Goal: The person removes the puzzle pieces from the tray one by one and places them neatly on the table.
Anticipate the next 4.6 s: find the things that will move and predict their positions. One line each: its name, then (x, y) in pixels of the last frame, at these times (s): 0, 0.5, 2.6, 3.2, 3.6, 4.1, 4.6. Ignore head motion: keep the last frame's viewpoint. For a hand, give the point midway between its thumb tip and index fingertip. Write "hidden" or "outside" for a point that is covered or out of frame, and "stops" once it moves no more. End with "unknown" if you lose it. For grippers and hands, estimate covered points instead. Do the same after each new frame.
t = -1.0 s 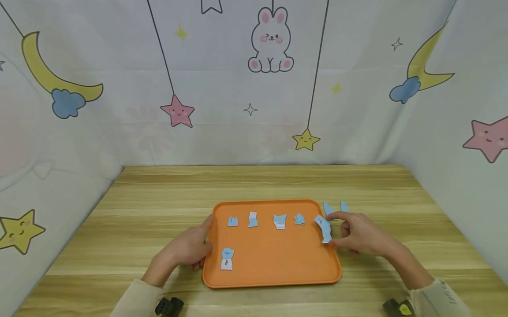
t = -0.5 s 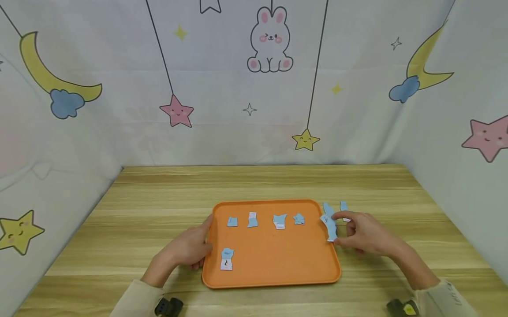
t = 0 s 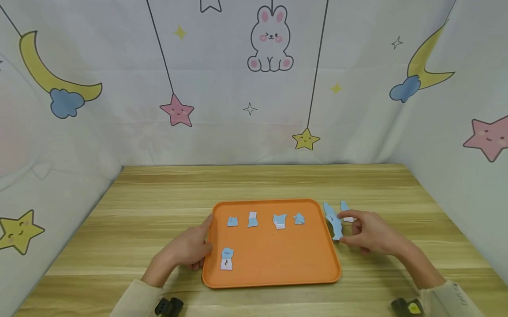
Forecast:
long curved blue puzzle piece: (337, 225) (345, 223) (364, 211) stops
right hand: (332, 227) (340, 225) (359, 213) (358, 212) (358, 212) (357, 207) (350, 202)

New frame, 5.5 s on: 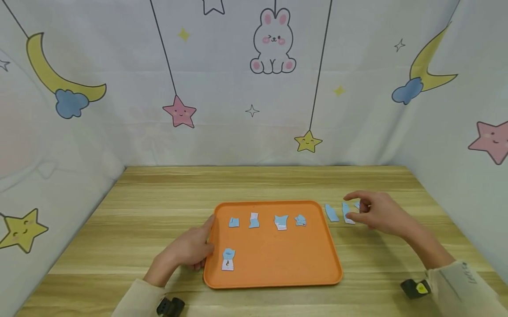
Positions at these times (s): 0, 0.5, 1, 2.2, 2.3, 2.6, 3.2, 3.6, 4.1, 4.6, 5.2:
right hand: (339, 208) (329, 213) (323, 216) (302, 224) (299, 225) (293, 229) (285, 233) (279, 235) (271, 237) (260, 243) (247, 252)

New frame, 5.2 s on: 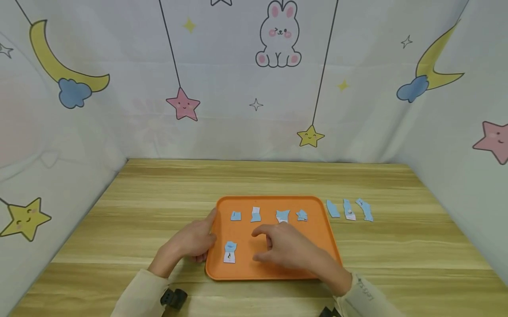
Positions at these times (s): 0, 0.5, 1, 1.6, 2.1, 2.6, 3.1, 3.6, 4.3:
round-topped blue and white puzzle piece: (230, 253) (230, 253) (230, 253) (230, 253) (230, 252) (230, 252) (232, 252) (242, 248) (260, 243)
right hand: (249, 246) (243, 251) (236, 254) (232, 254) (230, 253) (230, 253) (232, 251) (242, 247) (259, 244)

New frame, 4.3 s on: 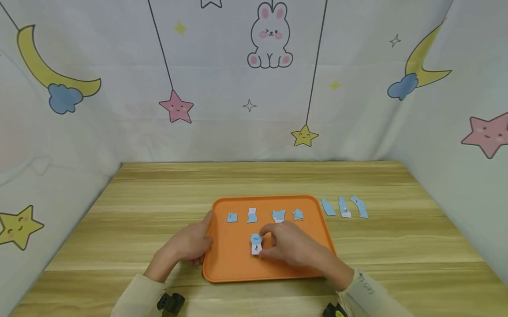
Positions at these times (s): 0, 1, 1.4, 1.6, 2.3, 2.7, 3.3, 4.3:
round-topped blue and white puzzle piece: (256, 244) (278, 237) (288, 234) (292, 233) (308, 230) (316, 229) (322, 228) (336, 226)
right hand: (255, 245) (276, 237) (286, 235) (291, 234) (306, 230) (313, 229) (319, 229) (332, 226)

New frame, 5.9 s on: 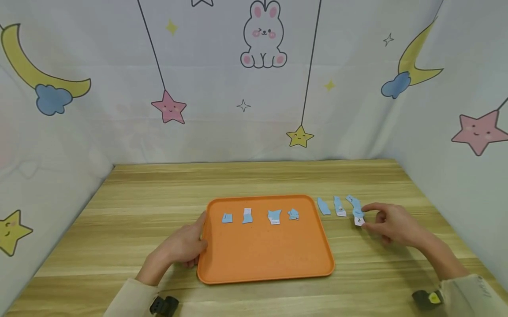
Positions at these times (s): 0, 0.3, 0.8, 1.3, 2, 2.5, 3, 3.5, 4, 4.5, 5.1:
round-topped blue and white puzzle piece: (358, 217) (364, 214) (370, 208) stops
right hand: (354, 217) (359, 215) (365, 208) (365, 205) (366, 204) (366, 204) (364, 198) (356, 194) (343, 196) (328, 200) (301, 211)

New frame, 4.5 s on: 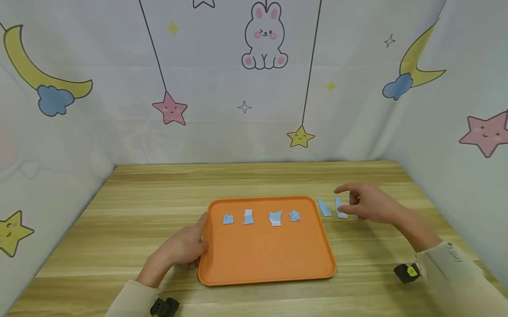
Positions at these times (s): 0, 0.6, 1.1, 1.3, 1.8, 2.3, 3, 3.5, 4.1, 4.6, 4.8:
small jagged blue puzzle piece: (294, 216) (294, 216) (294, 216) (294, 216) (292, 217) (292, 217) (294, 217) (298, 217) (300, 217) (304, 218) (307, 219)
right hand: (330, 202) (302, 212) (290, 215) (289, 215) (287, 216) (288, 217) (291, 216) (294, 216) (295, 216) (300, 218) (303, 220)

